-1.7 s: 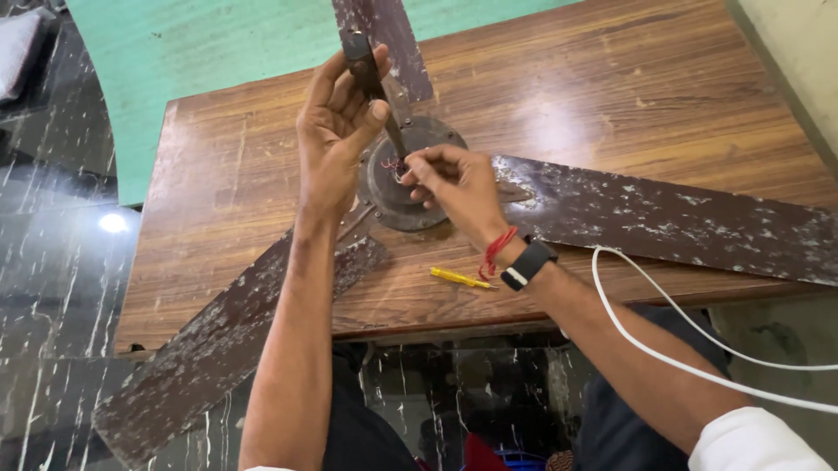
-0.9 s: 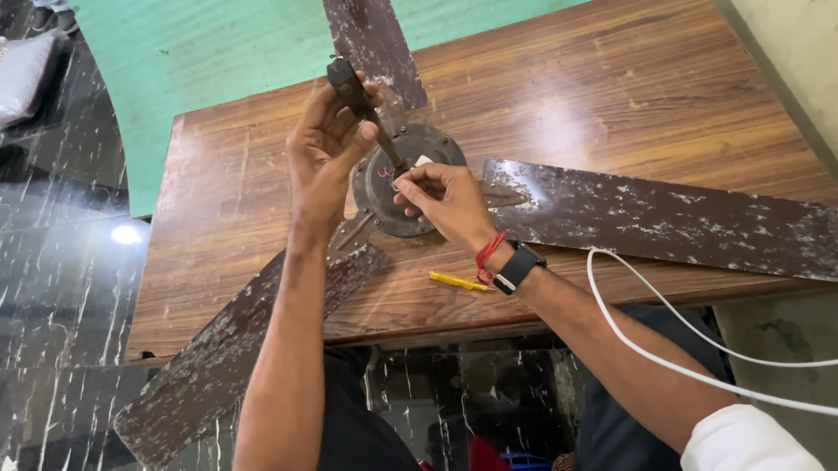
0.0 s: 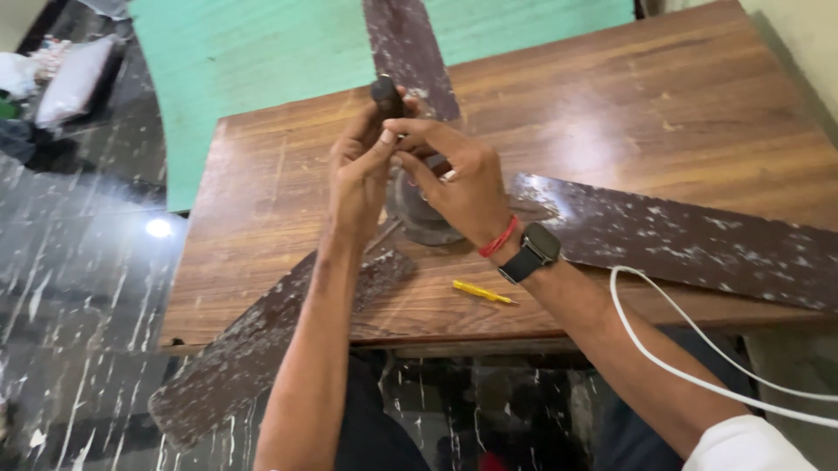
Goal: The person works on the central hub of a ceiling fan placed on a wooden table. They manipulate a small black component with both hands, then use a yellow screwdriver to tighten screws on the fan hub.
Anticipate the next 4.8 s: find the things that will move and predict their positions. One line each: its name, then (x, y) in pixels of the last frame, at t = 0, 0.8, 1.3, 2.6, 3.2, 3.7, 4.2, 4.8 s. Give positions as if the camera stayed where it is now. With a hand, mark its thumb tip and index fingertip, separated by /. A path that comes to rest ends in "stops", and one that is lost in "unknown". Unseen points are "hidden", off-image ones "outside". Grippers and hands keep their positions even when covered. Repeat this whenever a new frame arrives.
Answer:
left hand: (389, 129)/(396, 92) (387, 127)/(389, 99) (384, 122)/(387, 95) (394, 132)/(391, 97) (398, 137)/(385, 102) (395, 137)/(381, 108) (403, 152)/(380, 117) (440, 199)/(420, 158)
right hand: (393, 158)/(388, 122) (400, 155)/(403, 143) (398, 151)/(399, 135) (407, 149)/(416, 116) (415, 158)/(413, 124) (430, 202)/(428, 175) (429, 216)/(428, 184) (474, 207)/(469, 177)

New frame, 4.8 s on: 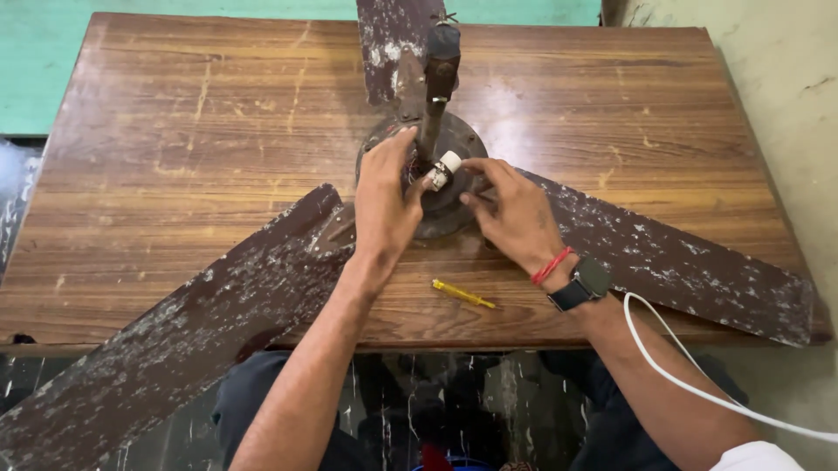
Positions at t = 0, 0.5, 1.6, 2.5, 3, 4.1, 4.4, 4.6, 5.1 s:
fan downrod with black shackle: (440, 81) (440, 81) (440, 81) (448, 77) (451, 53) stops
small metal nut: hidden hidden (496, 218) (475, 137) (448, 80) (446, 90) (440, 90) stops
left hand: (425, 182)/(411, 131) (432, 179)/(411, 145) (424, 181)/(416, 140) (416, 54)/(432, 14) (430, 42)/(466, 18) (432, 48)/(475, 33) (431, 44)/(473, 32) (430, 46)/(472, 37) (430, 40)/(476, 40)
right hand: (464, 199)/(464, 164) (467, 193)/(465, 170) (494, 220)/(502, 191) (482, 142)/(484, 125) (444, 89)/(467, 73) (439, 98)/(458, 84) (436, 103)/(450, 84) stops

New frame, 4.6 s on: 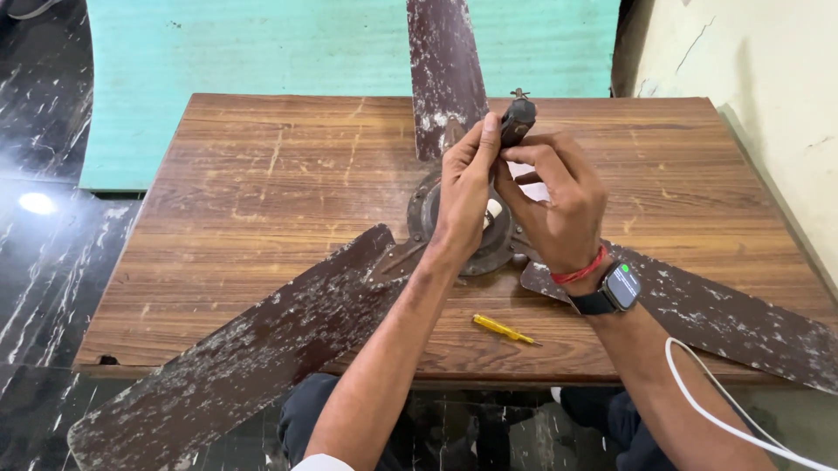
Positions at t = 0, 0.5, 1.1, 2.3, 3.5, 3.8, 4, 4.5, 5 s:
left hand: (490, 123)/(522, 116) (490, 118)/(524, 118) (489, 120)/(521, 119) (491, 119)/(520, 111) (484, 122)/(512, 111) (484, 119)/(511, 109) stops

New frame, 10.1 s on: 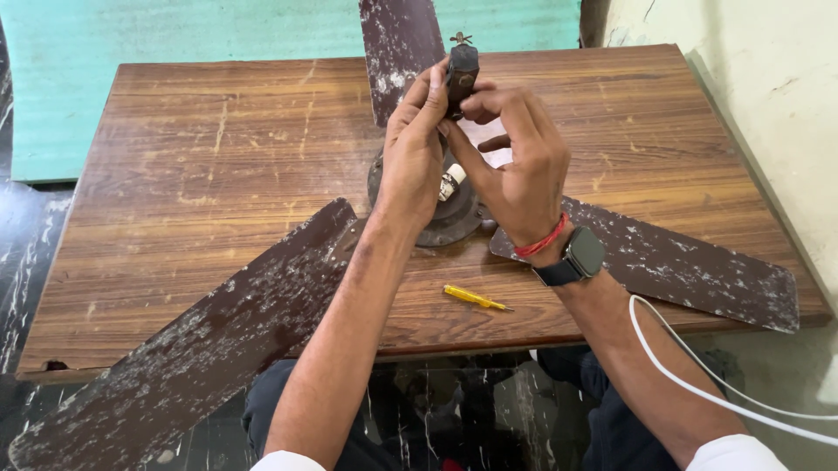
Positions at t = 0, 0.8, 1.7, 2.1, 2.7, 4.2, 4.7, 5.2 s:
left hand: (435, 80)/(463, 60) (433, 80)/(465, 74) (436, 80)/(469, 78) (433, 79)/(458, 67) (431, 81)/(455, 72) (438, 96)/(450, 77) (440, 101)/(455, 69) (443, 109)/(453, 68)

